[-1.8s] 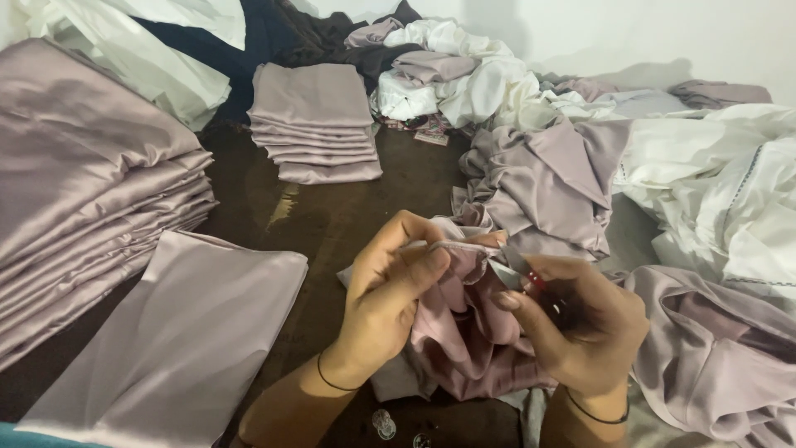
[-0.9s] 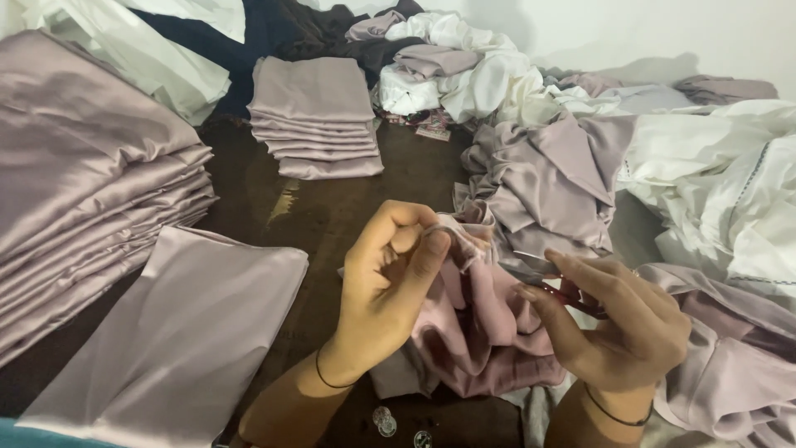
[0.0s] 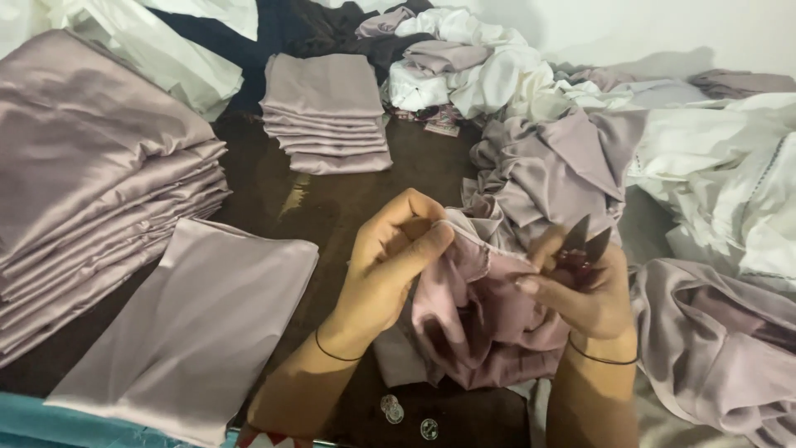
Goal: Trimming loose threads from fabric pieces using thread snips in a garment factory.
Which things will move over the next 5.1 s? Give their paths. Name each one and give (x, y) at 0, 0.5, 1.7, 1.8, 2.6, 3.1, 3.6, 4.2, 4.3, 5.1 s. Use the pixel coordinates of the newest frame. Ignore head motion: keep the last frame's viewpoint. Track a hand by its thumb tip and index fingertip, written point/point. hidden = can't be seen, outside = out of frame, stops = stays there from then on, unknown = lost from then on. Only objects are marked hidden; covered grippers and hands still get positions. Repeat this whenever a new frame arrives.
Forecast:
thread snips with red handle: (577, 253) (592, 239) (564, 283) (563, 284) (556, 283) (552, 282) (557, 283) stops
mauve pink satin fabric piece: (483, 314) (501, 313) stops
left hand: (449, 228)/(441, 238) (458, 222)/(464, 223) (474, 246)/(475, 247) stops
right hand: (518, 279)/(535, 276) (530, 257)/(549, 238) (544, 289)/(574, 259) (544, 290)/(573, 264) (548, 289)/(568, 270) (544, 289)/(561, 268) (549, 286)/(572, 265) (553, 291)/(569, 269) (554, 294)/(569, 271) (550, 287)/(574, 264)

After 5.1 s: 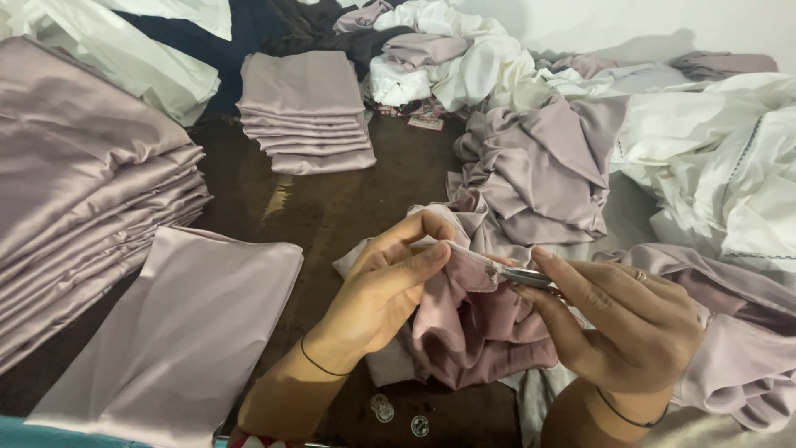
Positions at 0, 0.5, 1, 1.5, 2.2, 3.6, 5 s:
thread snips with red handle: (535, 280) (534, 279) (599, 273) (592, 261) outside (771, 244) (576, 232)
mauve pink satin fabric piece: (476, 320) (477, 319) (478, 319) (470, 326) (537, 290) (539, 291) (467, 299)
left hand: (445, 244)/(446, 251) (443, 240)/(448, 243) (441, 242)/(445, 243) (469, 270)/(466, 266) (465, 274)/(460, 260) (469, 266)/(461, 254) (428, 220)/(419, 219)
right hand: (527, 284)/(549, 260) (530, 290)/(545, 264) (562, 267)/(554, 239) (538, 253)/(539, 263) outside/(795, 237) (690, 213)/(698, 244) (533, 228)/(552, 183)

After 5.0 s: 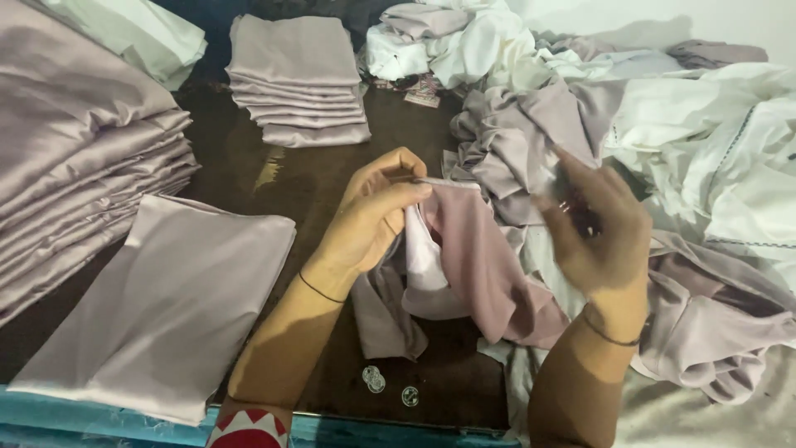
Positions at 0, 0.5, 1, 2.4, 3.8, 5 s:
thread snips with red handle: (575, 205) (520, 228) (522, 231) (525, 235) (521, 231) (505, 229)
mauve pink satin fabric piece: (466, 268) (479, 274) (483, 274) (483, 272) (481, 272) (477, 275)
left hand: (430, 188)/(421, 188) (451, 214)/(438, 208) (452, 216)/(441, 209) (454, 217)/(444, 211) (455, 216)/(449, 212) (464, 226)/(445, 226)
right hand: (533, 200)/(553, 156) (505, 238)/(520, 205) (514, 237)/(522, 209) (531, 233)/(525, 226) (549, 231)/(521, 225) (533, 233)/(508, 218)

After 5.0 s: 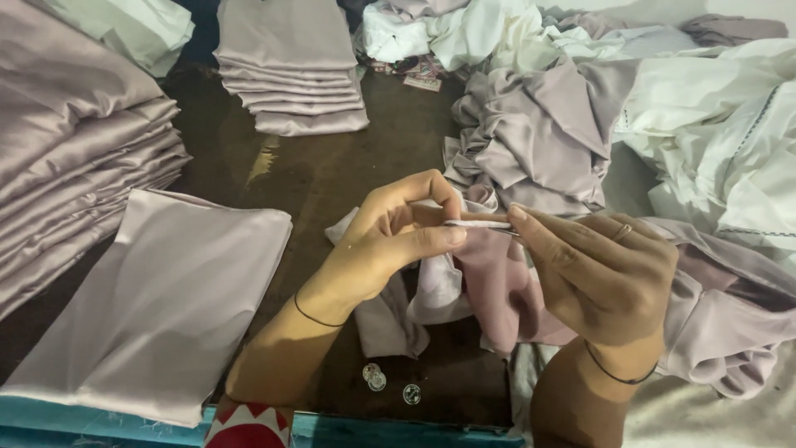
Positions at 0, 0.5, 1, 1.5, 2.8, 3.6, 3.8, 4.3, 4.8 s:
thread snips with red handle: (510, 233) (558, 230) (755, 221) (743, 222) (701, 172) (629, 290) (618, 310) (594, 349) hidden
mauve pink satin fabric piece: (479, 286) (474, 285) (523, 281) (536, 272) (479, 233) (501, 285) (500, 306) (475, 317) (466, 292)
left hand: (465, 232)/(445, 231) (458, 219)/(445, 217) (455, 228)/(462, 227) (506, 262)/(515, 257) (391, 148)/(370, 189) (487, 292)/(497, 306) (482, 381)/(480, 391) (370, 295)/(353, 289) (435, 392)/(438, 377)
right hand: (540, 238)/(514, 220) (515, 236)/(516, 196) (681, 194)/(693, 222) (677, 182)/(672, 214) (653, 145)/(661, 196) (701, 231)/(701, 244) (699, 283)/(698, 278) (580, 347)/(587, 337) (471, 396)/(466, 325)

